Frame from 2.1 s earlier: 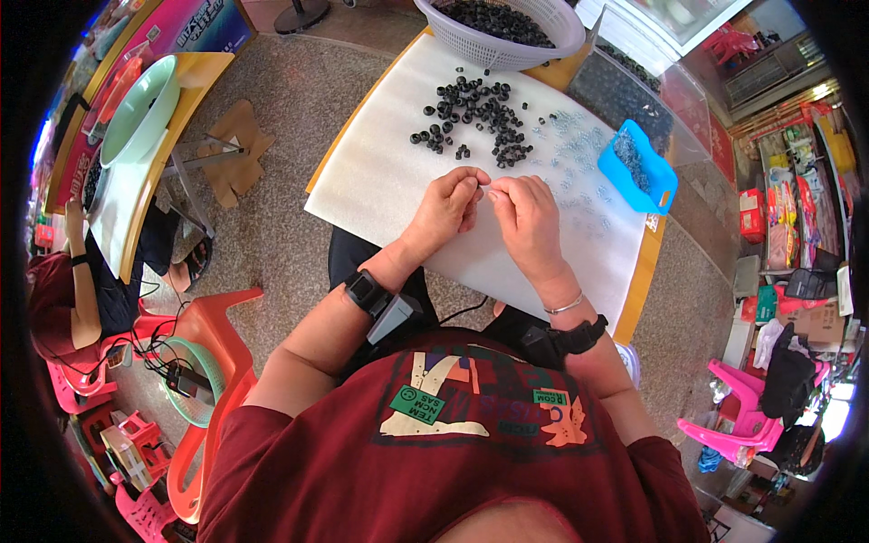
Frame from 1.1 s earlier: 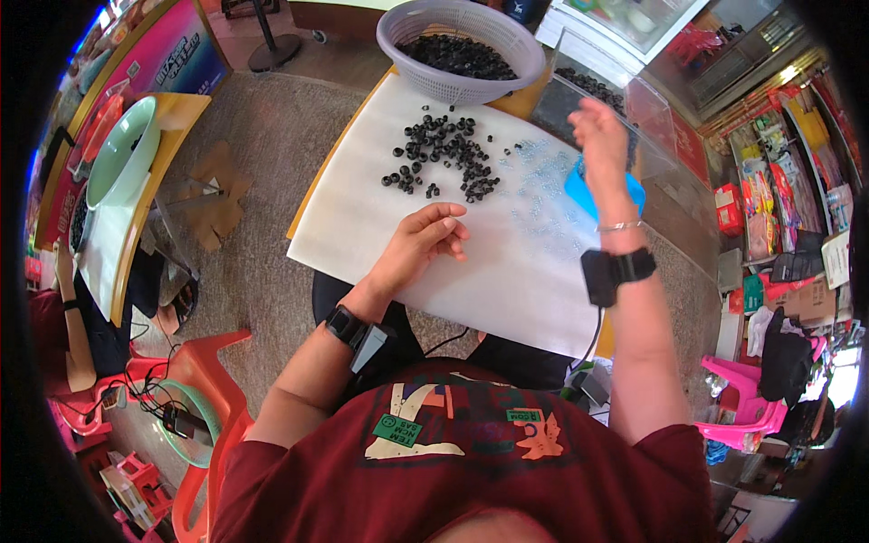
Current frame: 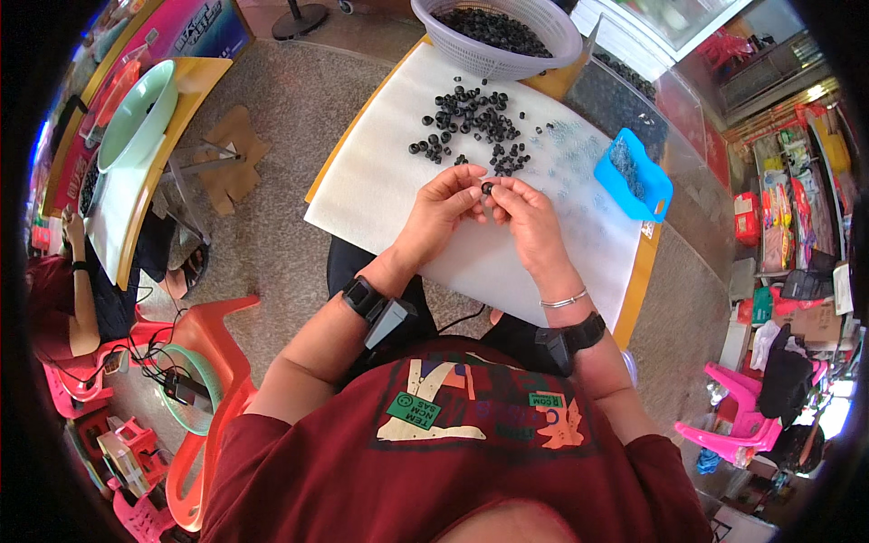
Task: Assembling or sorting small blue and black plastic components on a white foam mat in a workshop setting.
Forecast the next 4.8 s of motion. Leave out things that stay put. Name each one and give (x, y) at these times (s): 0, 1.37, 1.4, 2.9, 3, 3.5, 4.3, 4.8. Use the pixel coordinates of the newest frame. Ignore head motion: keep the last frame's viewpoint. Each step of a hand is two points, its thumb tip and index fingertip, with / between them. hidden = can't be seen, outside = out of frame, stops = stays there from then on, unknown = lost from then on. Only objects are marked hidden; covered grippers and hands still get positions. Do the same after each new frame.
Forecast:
small translucent blue ring: hidden hidden hidden hidden hidden hidden (526, 192) (497, 193)
right hand: (497, 188)/(486, 186) (521, 187)/(516, 185) (516, 188)/(510, 186) (537, 192)/(536, 186) (529, 190)/(529, 184) (552, 185)/(553, 183) (532, 196)/(530, 191) (506, 195)/(503, 191)

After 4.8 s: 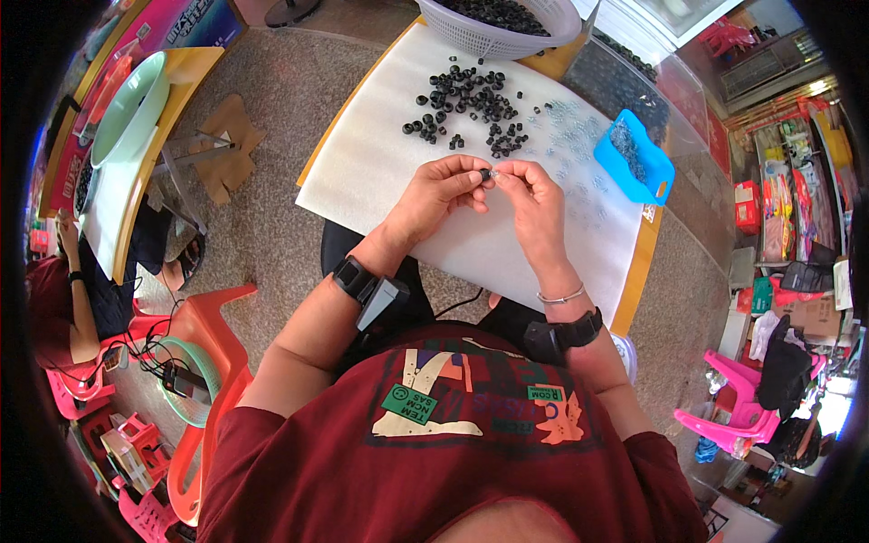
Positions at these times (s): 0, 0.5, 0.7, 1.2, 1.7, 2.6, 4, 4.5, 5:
black plastic cap: (485, 174) (485, 176) (489, 183) (485, 175) (485, 175) (482, 178) (504, 168) hidden hidden
small black plastic insert: hidden hidden hidden hidden (497, 145) (486, 178) hidden hidden hidden
left hand: (477, 174)/(489, 170) (481, 181)/(490, 172) (486, 191)/(494, 184) (479, 177)/(488, 172) (479, 176)/(489, 171) (474, 171)/(487, 172) (474, 176)/(487, 163) (478, 176)/(492, 177) (482, 179)/(492, 188)
right hand: (503, 176)/(500, 171) (496, 182)/(500, 180) (497, 188)/(503, 190) (507, 160)/(508, 155) (500, 154)/(502, 150) (494, 180)/(489, 168) (508, 172)/(508, 160) (564, 86)/(563, 77) (451, 120)/(440, 111)

